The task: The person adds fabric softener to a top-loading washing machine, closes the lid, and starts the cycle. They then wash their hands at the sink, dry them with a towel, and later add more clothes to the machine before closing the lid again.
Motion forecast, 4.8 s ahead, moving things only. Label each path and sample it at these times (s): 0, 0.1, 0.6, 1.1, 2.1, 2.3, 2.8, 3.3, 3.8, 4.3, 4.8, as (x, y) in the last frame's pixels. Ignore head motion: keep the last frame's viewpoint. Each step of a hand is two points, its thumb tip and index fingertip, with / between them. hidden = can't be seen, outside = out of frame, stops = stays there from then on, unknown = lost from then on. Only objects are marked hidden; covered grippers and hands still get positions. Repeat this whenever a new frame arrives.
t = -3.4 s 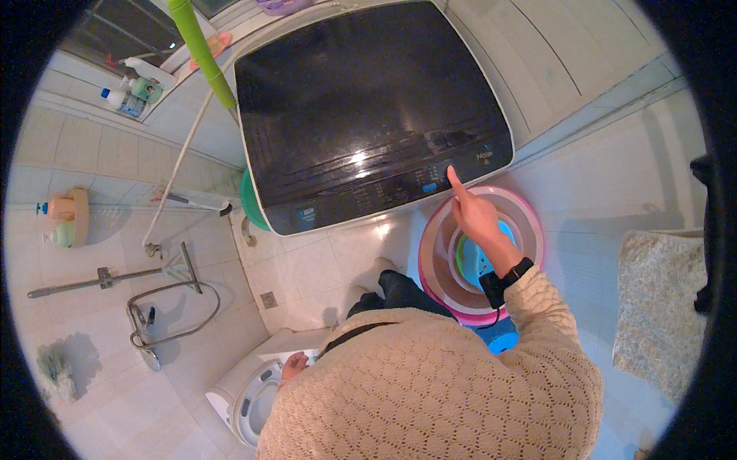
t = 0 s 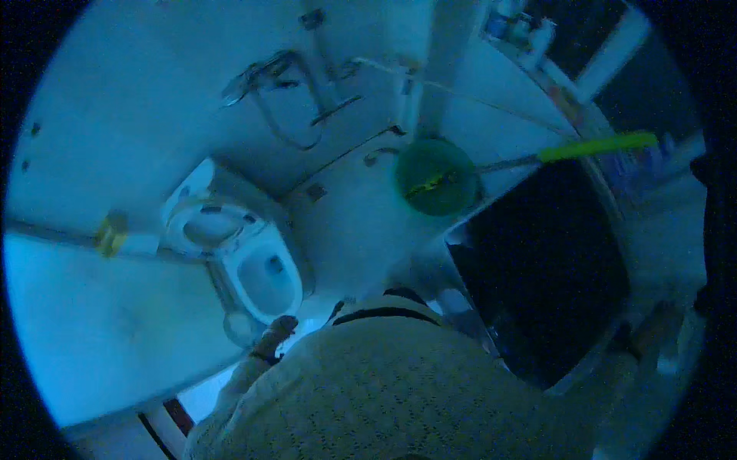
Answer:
left hand: (296, 322)/(294, 322) (301, 328)/(299, 329) (320, 332)/(317, 328) (368, 347)/(364, 350) (341, 405)/(349, 404) (326, 407)/(334, 405) (271, 442)/(278, 439) (223, 424)/(228, 422) (188, 402)/(195, 402) (157, 392)/(163, 393) (137, 373)/(142, 375)
right hand: (452, 240)/(453, 225) (425, 254)/(426, 241) (600, 150)/(597, 147) outside (114, 341)/(117, 341) (125, 385)/(131, 386) (102, 371)/(104, 367) (86, 312)/(91, 307) (80, 312)/(82, 307) (70, 302)/(72, 296) (68, 280)/(71, 275)

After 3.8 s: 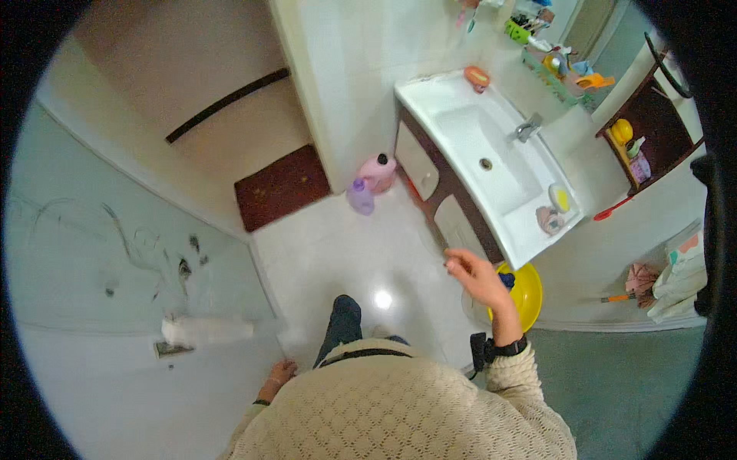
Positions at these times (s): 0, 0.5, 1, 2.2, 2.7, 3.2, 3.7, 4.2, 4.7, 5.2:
bunch of navy, grey and mauve socks: (507, 281) (507, 281) (507, 281) (507, 281) (507, 281) (507, 281) (507, 281) (507, 281) (499, 259) (502, 251)
left hand: (296, 363)/(295, 362) (270, 267)/(269, 273) (285, 221)/(285, 229) (295, 192)/(295, 197) (294, 200)/(293, 207) (323, 156)/(322, 157) (366, 157)/(365, 157) (363, 170)/(358, 169) (356, 176)/(349, 175) (360, 177)/(353, 177)
right hand: (451, 266)/(451, 253) (449, 188)/(454, 182) (466, 141)/(469, 142) (494, 146)/(500, 147) (481, 133)/(488, 131) (481, 205)/(488, 206) (504, 255)/(509, 263) (495, 261)/(513, 273) (504, 257)/(516, 273) (496, 258)/(507, 246)

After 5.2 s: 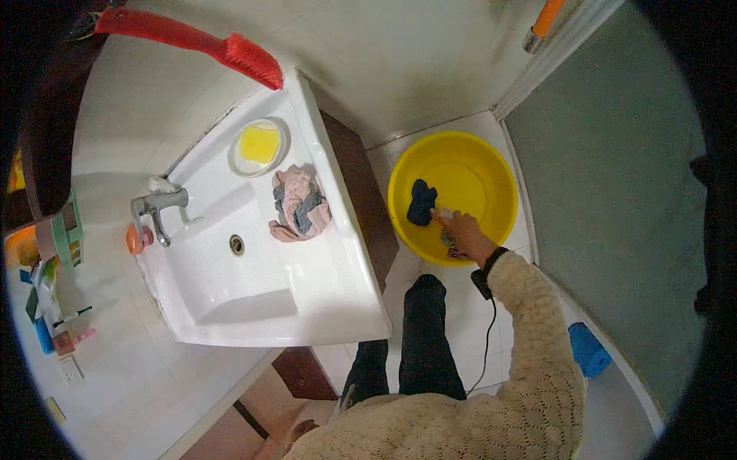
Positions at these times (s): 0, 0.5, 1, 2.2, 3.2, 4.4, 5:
bunch of navy, grey and mauve socks: (438, 216) (440, 208) (508, 304) (568, 394) (630, 406) (604, 431) (615, 424)
pink and grey garment: (298, 204) (298, 204) (298, 204) (535, 224) (593, 118) (668, 160) hidden
left hand: (315, 417)/(314, 414) (325, 418)/(324, 414) (298, 334)/(280, 302) (526, 222)/(543, 204) (590, 106)/(588, 104) (662, 147)/(652, 155) unknown
right hand: (446, 245)/(433, 212) (448, 217)/(443, 193) (498, 275)/(506, 235) (541, 366)/(565, 364) (584, 369)/(605, 362) (547, 419)/(553, 420) (554, 410)/(554, 414)

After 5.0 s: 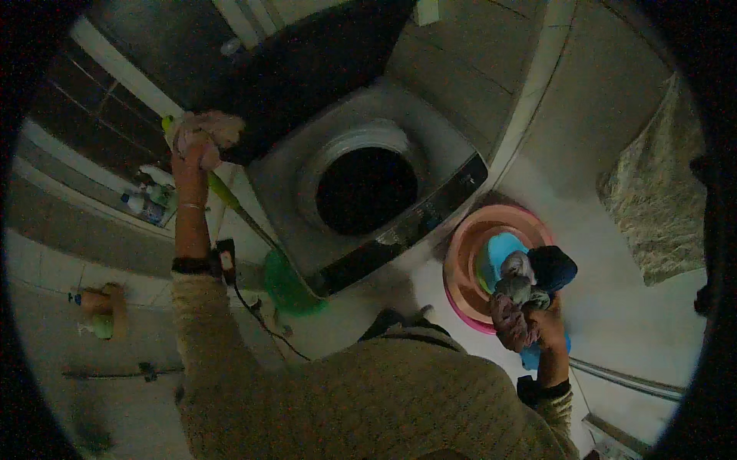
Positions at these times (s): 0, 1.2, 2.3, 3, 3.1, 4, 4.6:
bunch of navy, grey and mauve socks: (527, 290) (491, 263) (429, 254) (474, 244) (471, 244) (460, 216) (398, 232)
left hand: (207, 147)/(198, 131) (395, 171)/(394, 138) (412, 191)/(400, 183) (398, 210)/(396, 186) (411, 228)/(419, 203) (380, 238)/(385, 208) (356, 214)/(356, 183)
right hand: (529, 310)/(543, 281) (495, 275)/(512, 234) (460, 268)/(452, 223) (482, 244)/(482, 224) (476, 241)/(479, 214) (476, 222)/(474, 210) (543, 260)/(533, 250)

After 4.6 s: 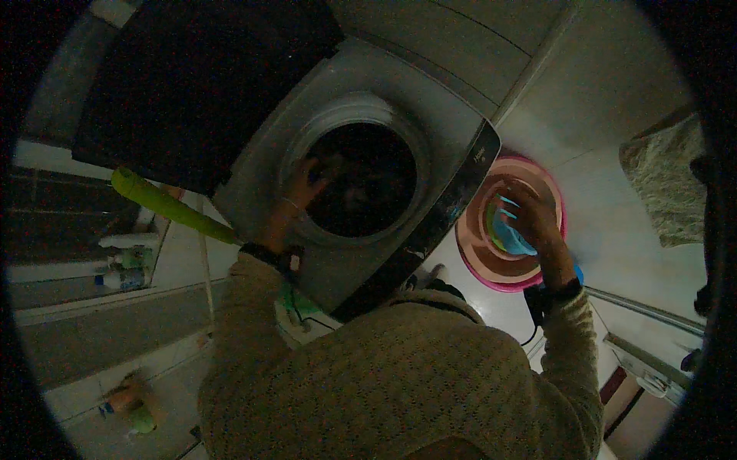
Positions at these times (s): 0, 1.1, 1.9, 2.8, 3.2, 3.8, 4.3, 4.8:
black washing machine lid: (201, 86) (201, 86) (201, 86) (201, 86) (121, 54) (59, 95) (37, 196) (300, 165)
left hand: (323, 184)/(314, 155) (333, 204)/(339, 192) (318, 200)/(322, 194) (178, 83)/(141, 56) (84, 112)/(44, 140) (48, 155)/(46, 160) (102, 252)/(87, 230) (300, 315)/(314, 286)
right hand: (517, 191)/(505, 181) (566, 349)/(561, 346) (571, 337)/(568, 330) (563, 304)/(566, 289) (555, 320)/(565, 301) (547, 271)/(539, 254) (353, 139)/(335, 121) (399, 197)/(388, 202)

